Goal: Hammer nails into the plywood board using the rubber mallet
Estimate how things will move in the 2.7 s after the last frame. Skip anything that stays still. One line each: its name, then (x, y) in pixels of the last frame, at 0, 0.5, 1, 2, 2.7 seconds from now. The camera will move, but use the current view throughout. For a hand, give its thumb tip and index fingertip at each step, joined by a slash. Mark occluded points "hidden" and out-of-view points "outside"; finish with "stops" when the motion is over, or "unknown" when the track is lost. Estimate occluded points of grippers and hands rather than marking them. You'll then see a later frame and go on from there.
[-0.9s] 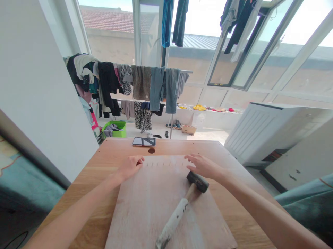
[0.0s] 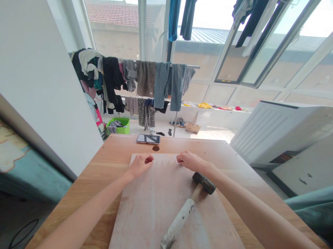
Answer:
left hand: (152, 162)/(153, 163) (156, 162)/(158, 161) (161, 161)/(163, 161) (159, 181)/(161, 181) (153, 186)/(159, 182)
right hand: (183, 163)/(180, 165) (177, 163)/(174, 166) (170, 163)/(169, 166) (167, 179)/(166, 182) (168, 167)/(167, 168)

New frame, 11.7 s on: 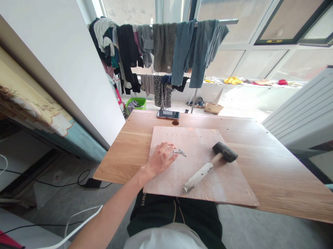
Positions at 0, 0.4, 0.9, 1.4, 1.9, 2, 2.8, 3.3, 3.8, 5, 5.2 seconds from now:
plywood board: (191, 160) (191, 160) (191, 160) (191, 160) (191, 160) (191, 160) (191, 160) (191, 160) (191, 160) (159, 149) (151, 149)
left hand: (177, 156)/(177, 150) (177, 156)/(177, 150) (177, 156)/(177, 150) (176, 154)/(177, 149) (175, 154)/(177, 148) (176, 154)/(177, 149) (175, 154)/(176, 148) (175, 153)/(176, 147) (175, 153)/(176, 147) (138, 165)/(139, 153) (127, 163)/(129, 152)

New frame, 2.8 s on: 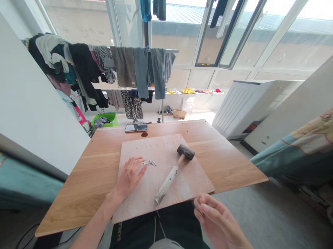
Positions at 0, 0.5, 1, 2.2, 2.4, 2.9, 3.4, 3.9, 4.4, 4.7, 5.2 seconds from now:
plywood board: (158, 173) (158, 173) (158, 173) (126, 169) (118, 170) (119, 170) (119, 170) (123, 169) (149, 176) (152, 179) (159, 181)
left hand: (145, 167)/(146, 162) (146, 167)/(146, 161) (145, 167)/(146, 161) (106, 194)/(107, 178) (92, 196)/(93, 181) (91, 197)/(93, 182) (83, 187)/(81, 180) (94, 184)/(89, 179) (116, 185)/(114, 180) (128, 177)/(125, 170) (149, 179)/(150, 163)
right hand: (204, 207)/(203, 207) (224, 224)/(211, 223) (218, 226)/(218, 234) (172, 195)/(173, 178) (174, 190)/(174, 189) (170, 209)/(171, 209) (172, 186)/(168, 189) (161, 194)/(159, 176) (191, 191)/(189, 185) (202, 187)/(201, 188) (171, 181)/(169, 175)

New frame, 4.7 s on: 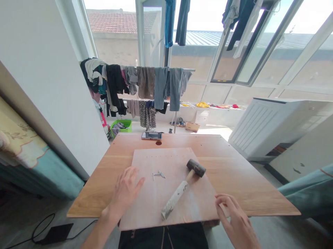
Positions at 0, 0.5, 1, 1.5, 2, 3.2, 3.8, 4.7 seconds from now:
plywood board: (166, 184) (174, 185) stops
rubber mallet: (184, 184) (184, 184) (205, 192) (211, 191) (210, 191) (114, 177) (127, 169) (134, 165)
metal nail: hidden hidden hidden hidden hidden hidden (156, 158) (153, 152)
left hand: (143, 179)/(141, 172) (162, 185)/(163, 170) (163, 182)/(166, 174) (161, 178)/(163, 178) (161, 177)/(163, 177) (117, 193)/(113, 186) (124, 181)/(125, 179) (128, 177)/(129, 173)
right hand: (216, 203)/(215, 205) (184, 191)/(181, 185) (198, 194)/(198, 198) (202, 192)/(200, 190) (199, 194)/(198, 192) (161, 177)/(162, 180) (159, 162)/(156, 162) (154, 153)/(153, 155)

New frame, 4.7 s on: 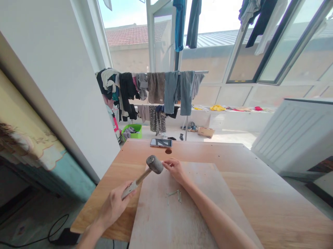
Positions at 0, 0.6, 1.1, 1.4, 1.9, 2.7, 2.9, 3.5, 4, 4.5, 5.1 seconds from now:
rubber mallet: (139, 181) (136, 177) (141, 176) (142, 178) (142, 178) (140, 176) (137, 175) (140, 177) (150, 176) (140, 174) (138, 176)
metal nail: (162, 163) (160, 169) stops
metal nail: hidden hidden hidden hidden hidden (169, 179) (168, 167) (166, 171) stops
metal nail: hidden hidden hidden hidden hidden (171, 193) (171, 193) (171, 193) (171, 193) (171, 193) (170, 176)
left hand: (133, 190)/(135, 185) (132, 188)/(132, 182) (137, 186)/(137, 180) (137, 189)/(138, 182) (137, 189)/(138, 183) (135, 187)/(135, 182) (134, 186)/(134, 182) (136, 188)/(137, 182) (144, 187)/(144, 181) (136, 186)/(136, 182) (133, 189)/(133, 183)
right hand: (163, 163)/(161, 165) (161, 169)/(159, 170) (160, 171)/(160, 171) (161, 171)/(161, 173) (163, 171)/(163, 172) (173, 181)/(171, 181) (170, 169)/(169, 169) (168, 171)/(166, 171) (169, 172)/(170, 173) (173, 180)/(171, 178) (173, 179)/(171, 178)

